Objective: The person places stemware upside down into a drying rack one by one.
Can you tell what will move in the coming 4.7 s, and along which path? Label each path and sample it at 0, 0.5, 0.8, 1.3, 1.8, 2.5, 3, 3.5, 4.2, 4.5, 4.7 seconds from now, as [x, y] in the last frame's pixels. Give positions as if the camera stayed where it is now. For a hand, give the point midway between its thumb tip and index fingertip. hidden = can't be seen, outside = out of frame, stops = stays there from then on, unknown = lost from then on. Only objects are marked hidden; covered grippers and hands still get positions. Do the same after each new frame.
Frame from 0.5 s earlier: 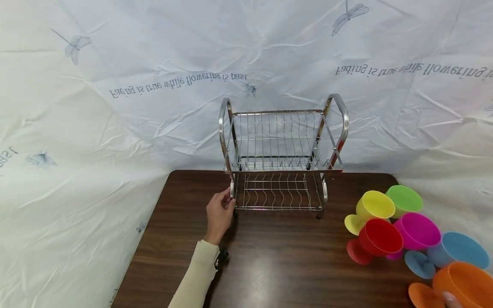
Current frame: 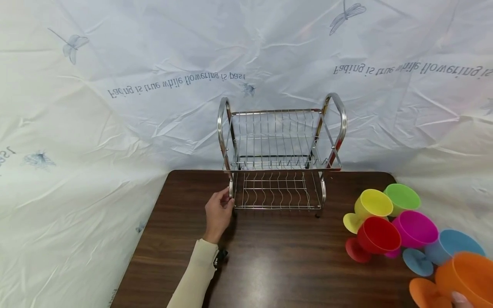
orange plastic wine glass: hidden hidden [394, 245] [335, 223] [316, 221] [295, 217] [285, 221] [281, 224] [280, 228] [282, 225] [282, 223]
left hand: [232, 194] [232, 195] [232, 195] [232, 195] [232, 195] [244, 200] [259, 213] [275, 220] [275, 224] [274, 222] [272, 220]

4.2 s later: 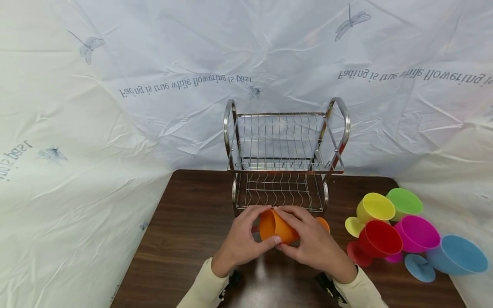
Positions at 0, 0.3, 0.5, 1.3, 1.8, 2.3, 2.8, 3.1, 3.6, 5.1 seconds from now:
orange plastic wine glass: [283, 228] [285, 224] [285, 223] [289, 217] [293, 222] [294, 221] [295, 213] [297, 206] [294, 186] [256, 136]
left hand: [278, 223] [277, 221] [275, 219] [268, 216] [272, 218] [274, 218] [266, 211] [253, 204] [238, 199] [236, 193]
right hand: [277, 230] [286, 230] [291, 230] [307, 230] [303, 225] [305, 223] [306, 215] [311, 204] [305, 184] [257, 130]

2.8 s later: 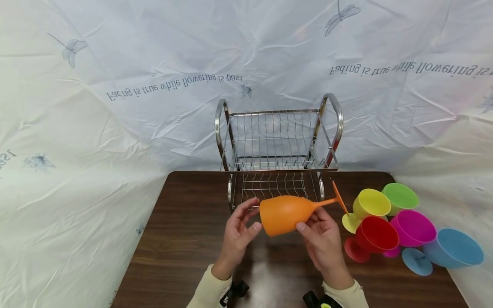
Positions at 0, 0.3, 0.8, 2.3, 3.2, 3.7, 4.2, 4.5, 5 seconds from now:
orange plastic wine glass: [290, 213] [293, 205] [289, 186] [248, 136] [246, 143] stops
left hand: [261, 212] [248, 205] [233, 200] [231, 194] stops
right hand: [301, 215] [306, 203] [299, 183] [249, 130] [246, 139] [254, 134] [295, 143] [325, 168] [372, 197]

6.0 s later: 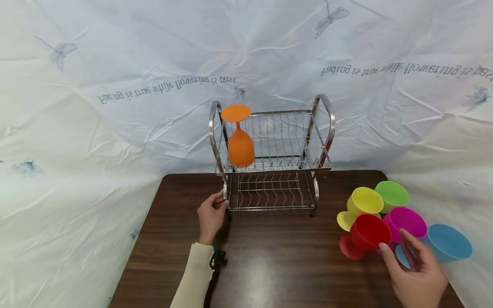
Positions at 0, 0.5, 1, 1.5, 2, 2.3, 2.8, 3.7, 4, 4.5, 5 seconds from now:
red plastic wine glass: [366, 235] [366, 235] [366, 234] [367, 235] [365, 235] [356, 233] [336, 228] [297, 227] [288, 229] [278, 232] [279, 231]
left hand: [226, 197] [226, 197] [226, 197] [226, 197] [225, 200] [225, 203] [237, 211] [268, 224] [276, 227] stops
right hand: [400, 237] [391, 238] [379, 236] [380, 236] [378, 236] [369, 234] [343, 229] [298, 232] [287, 235] [277, 238] [278, 238]

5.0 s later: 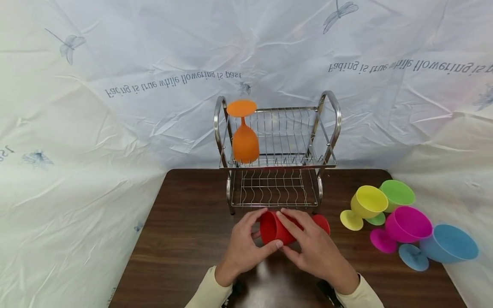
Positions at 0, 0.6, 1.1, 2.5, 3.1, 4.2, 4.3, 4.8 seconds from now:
red plastic wine glass: [282, 228] [285, 220] [286, 218] [289, 218] [293, 212] [295, 174] [293, 170] [285, 140]
left hand: [277, 225] [270, 220] [269, 221] [269, 223] [263, 219] [229, 198] [229, 196] [228, 189]
right hand: [281, 234] [298, 231] [306, 227] [299, 217] [306, 211] [308, 169] [306, 163] [292, 131]

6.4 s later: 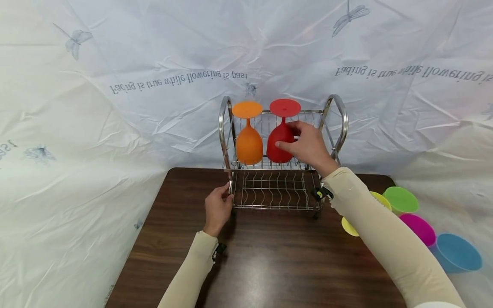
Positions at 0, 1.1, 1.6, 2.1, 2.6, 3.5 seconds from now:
right hand: [284, 133] [330, 145] [368, 176] [401, 204] [452, 237] [490, 265]

